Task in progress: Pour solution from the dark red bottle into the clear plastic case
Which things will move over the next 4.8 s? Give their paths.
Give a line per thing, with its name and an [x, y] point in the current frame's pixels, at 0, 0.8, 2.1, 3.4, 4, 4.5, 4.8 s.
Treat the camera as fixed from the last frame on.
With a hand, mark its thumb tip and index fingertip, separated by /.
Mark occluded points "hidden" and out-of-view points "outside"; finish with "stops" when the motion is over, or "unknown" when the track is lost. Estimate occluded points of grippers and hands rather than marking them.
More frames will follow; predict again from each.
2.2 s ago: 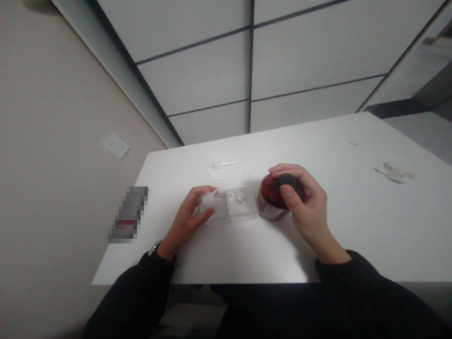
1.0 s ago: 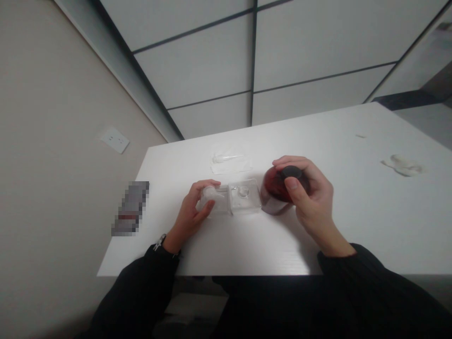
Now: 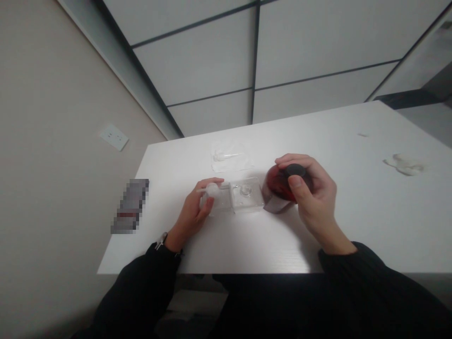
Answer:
left hand: [213, 197]/[220, 186] [214, 198]/[219, 185] [218, 200]/[220, 183] [216, 197]/[219, 186] [222, 199]/[218, 187] stops

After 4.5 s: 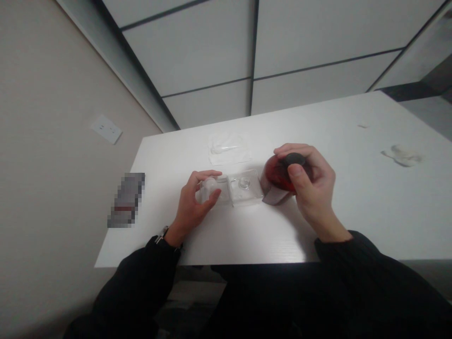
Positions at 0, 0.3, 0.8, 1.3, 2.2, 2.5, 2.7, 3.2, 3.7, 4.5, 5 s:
white pump head with dip tube: [210, 185] [209, 186] [209, 186] [208, 175] [205, 146] [218, 163] [228, 172] [234, 180] [233, 179] [239, 179] [239, 182]
left hand: [221, 190]/[211, 184] [218, 191]/[218, 183] [219, 190]/[217, 184] [172, 215]/[182, 161] [204, 151]/[203, 136] [223, 175]/[236, 153] [234, 178]/[243, 163] [246, 187]/[247, 178] [243, 192]/[238, 172] [235, 187]/[242, 176] [239, 192]/[245, 171]
right hand: [286, 166]/[279, 162] [287, 165]/[278, 161] [287, 165]/[278, 161] [287, 164]/[277, 161] [291, 162]/[272, 151] stops

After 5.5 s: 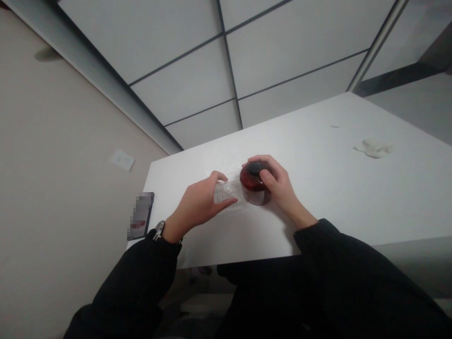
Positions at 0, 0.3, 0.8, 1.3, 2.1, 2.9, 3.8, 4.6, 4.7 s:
left hand: [232, 198]/[225, 182] [229, 198]/[229, 179] [231, 197]/[233, 175] [232, 197]/[231, 166] [233, 195]/[225, 186] [235, 195]/[228, 186] [234, 195]/[228, 185] [226, 211]/[226, 172] [226, 212]/[226, 174]

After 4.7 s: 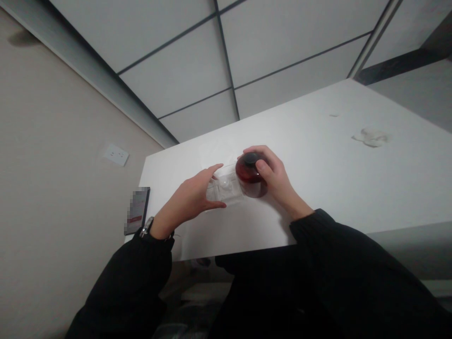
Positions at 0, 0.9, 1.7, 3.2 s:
white pump head with dip tube: [224, 185] [220, 181] [201, 194] [199, 192]
left hand: [223, 205]/[222, 166] [232, 187]/[225, 182] [216, 211]/[205, 178] [204, 194]/[208, 190]
right hand: [253, 161]/[244, 155] [253, 161]/[244, 155] [269, 142]/[241, 169] [262, 145]/[241, 170]

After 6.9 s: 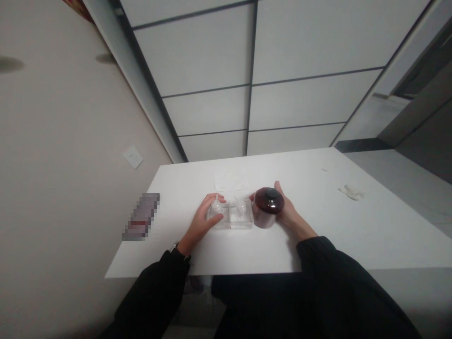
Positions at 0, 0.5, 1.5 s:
white pump head with dip tube: [216, 206] [212, 211] [198, 199]
left hand: [224, 214]/[223, 204] [221, 216]/[224, 209] [199, 206]/[198, 193]

